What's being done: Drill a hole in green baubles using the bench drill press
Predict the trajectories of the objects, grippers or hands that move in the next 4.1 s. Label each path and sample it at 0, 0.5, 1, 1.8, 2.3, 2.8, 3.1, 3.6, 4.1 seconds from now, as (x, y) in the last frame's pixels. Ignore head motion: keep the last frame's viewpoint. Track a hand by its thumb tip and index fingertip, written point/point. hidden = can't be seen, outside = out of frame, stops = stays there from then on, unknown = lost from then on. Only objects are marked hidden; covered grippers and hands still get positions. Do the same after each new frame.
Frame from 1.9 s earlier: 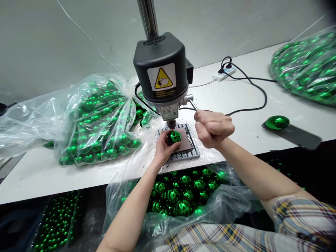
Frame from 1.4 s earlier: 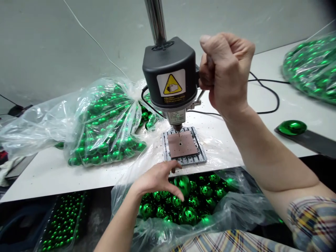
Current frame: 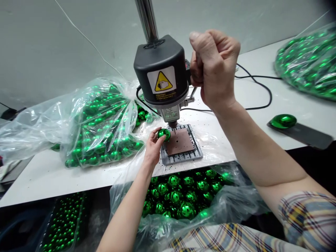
drill press feed lever: (195, 83) (196, 84) (196, 83) (200, 106) (199, 105) (193, 80) stops
shiny green bauble: (164, 135) (173, 136) (177, 138) (177, 139) (177, 139) (204, 197) stops
shiny green bauble: hidden hidden hidden hidden hidden hidden (150, 120) (160, 133) (173, 136)
left hand: (166, 135)/(159, 129) (178, 140)/(170, 132) (182, 142)/(175, 133) (183, 143)/(175, 133) (183, 142)/(175, 133) (141, 123)/(145, 121) (154, 123)/(154, 117) (158, 131)/(154, 129) (177, 139)/(169, 133)
right hand: (190, 19)/(204, 65) (186, 24)/(207, 64) (188, 21)/(207, 62) (202, 107)/(215, 125) (198, 97)/(213, 120) (189, 41)/(199, 59) (187, 36)/(197, 59) (184, 33)/(199, 57) (186, 30)/(200, 55)

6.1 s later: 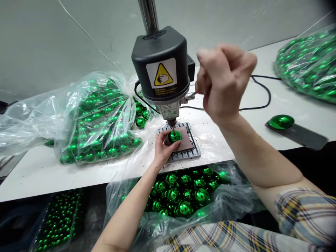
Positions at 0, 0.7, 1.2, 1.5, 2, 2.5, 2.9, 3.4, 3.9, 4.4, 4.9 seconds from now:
drill press feed lever: (197, 91) (194, 78) (196, 79) (197, 78) (197, 78) (199, 90) (198, 98) (198, 107) (196, 76) stops
shiny green bauble: (175, 138) (183, 190) stops
shiny green bauble: hidden (144, 120) (163, 137) (169, 136) (172, 137) (175, 137) (175, 137) (175, 137) (172, 141) (152, 203) (152, 203)
left hand: (179, 142)/(171, 134) (145, 124)/(143, 117) (168, 142)/(160, 131) (173, 140)/(168, 130) (178, 142)/(173, 130) (182, 142)/(175, 130) (182, 142)/(176, 129) (182, 142)/(176, 130) (179, 147)/(171, 135) (147, 116)/(147, 112) (149, 120)/(146, 116)
right hand: (197, 57)/(210, 92) (183, 23)/(205, 59) (185, 13)/(207, 57) (190, 22)/(208, 56) (185, 7)/(207, 55) (195, 47)/(213, 81) (202, 82)/(215, 109) (200, 121)/(215, 132) (181, 26)/(202, 46) (181, 24)/(201, 50) (185, 24)/(202, 52)

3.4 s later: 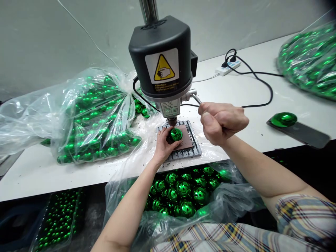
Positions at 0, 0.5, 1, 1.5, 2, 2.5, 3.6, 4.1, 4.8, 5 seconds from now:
drill press feed lever: (201, 104) (199, 71) (196, 72) (196, 72) (198, 73) (198, 74) hidden (202, 102) (197, 77) (198, 76)
shiny green bauble: (175, 135) (172, 139) (152, 203) stops
shiny green bauble: hidden hidden hidden (143, 118) (162, 131) (175, 135) (175, 135) (175, 136) (196, 205) (196, 205)
left hand: (182, 141)/(176, 128) (179, 146)/(171, 133) (146, 114)/(146, 109) (148, 118)/(145, 114) (162, 127)/(157, 126) (179, 138)/(171, 130) (180, 139)/(173, 129) (180, 139)/(173, 130) (141, 120)/(141, 116) (142, 119)/(141, 113)
right hand: (203, 119)/(217, 131) (184, 14)/(207, 37) (183, 10)/(205, 42) (188, 11)/(206, 43) outside/(207, 39) outside/(205, 38) unknown

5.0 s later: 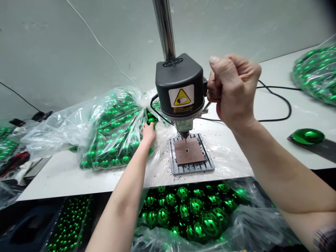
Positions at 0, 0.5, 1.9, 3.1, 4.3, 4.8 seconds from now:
drill press feed lever: (211, 99) (211, 101) (216, 102) (214, 114) (209, 93) (209, 94)
shiny green bauble: (152, 125) (165, 141) (186, 148) (187, 147) (175, 213) (175, 213)
left hand: (155, 131)/(154, 125) (160, 139)/(165, 137) (193, 152)/(185, 142) (194, 152)/(186, 142) (155, 130)/(158, 125) unknown
right hand: (211, 54)/(220, 88) (212, 53)/(223, 87) (221, 44)/(230, 81) (215, 98)/(230, 123) (205, 59)/(216, 73) (205, 55)/(219, 73)

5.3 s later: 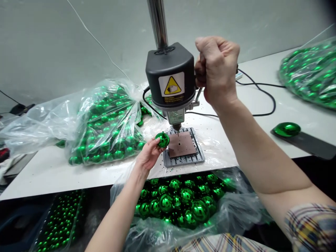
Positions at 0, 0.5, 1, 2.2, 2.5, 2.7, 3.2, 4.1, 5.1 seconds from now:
drill press feed lever: (201, 85) (202, 86) (201, 87) (205, 107) (205, 109) (205, 111) (203, 95) (201, 88) (205, 92)
shiny green bauble: (162, 140) (175, 139) (178, 142) (179, 141) (179, 141) (179, 141) (177, 142) (181, 181) (181, 181)
left hand: (162, 138)/(162, 136) (180, 144)/(172, 135) (182, 147)/(178, 137) (185, 144)/(178, 135) (185, 144)/(178, 135) (185, 144)/(177, 135) (184, 146)/(176, 138) unknown
right hand: (196, 41)/(208, 63) (198, 36)/(210, 59) (199, 35)/(210, 59) (212, 98)/(223, 122) unknown

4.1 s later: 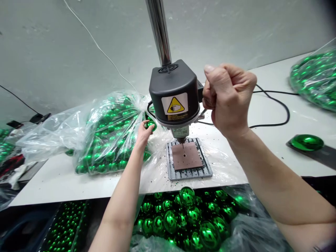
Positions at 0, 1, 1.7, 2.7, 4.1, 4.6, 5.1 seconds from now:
drill press feed lever: (206, 106) (210, 111) (212, 110) (210, 124) (206, 101) stops
shiny green bauble: hidden (174, 160) (187, 155) (186, 156) outside stops
right hand: (203, 64)/(215, 98) (215, 58)/(221, 94) (214, 48)/(222, 91) (217, 115)/(230, 136) (195, 65)/(212, 81) (194, 57)/(212, 81) (194, 54)/(210, 82)

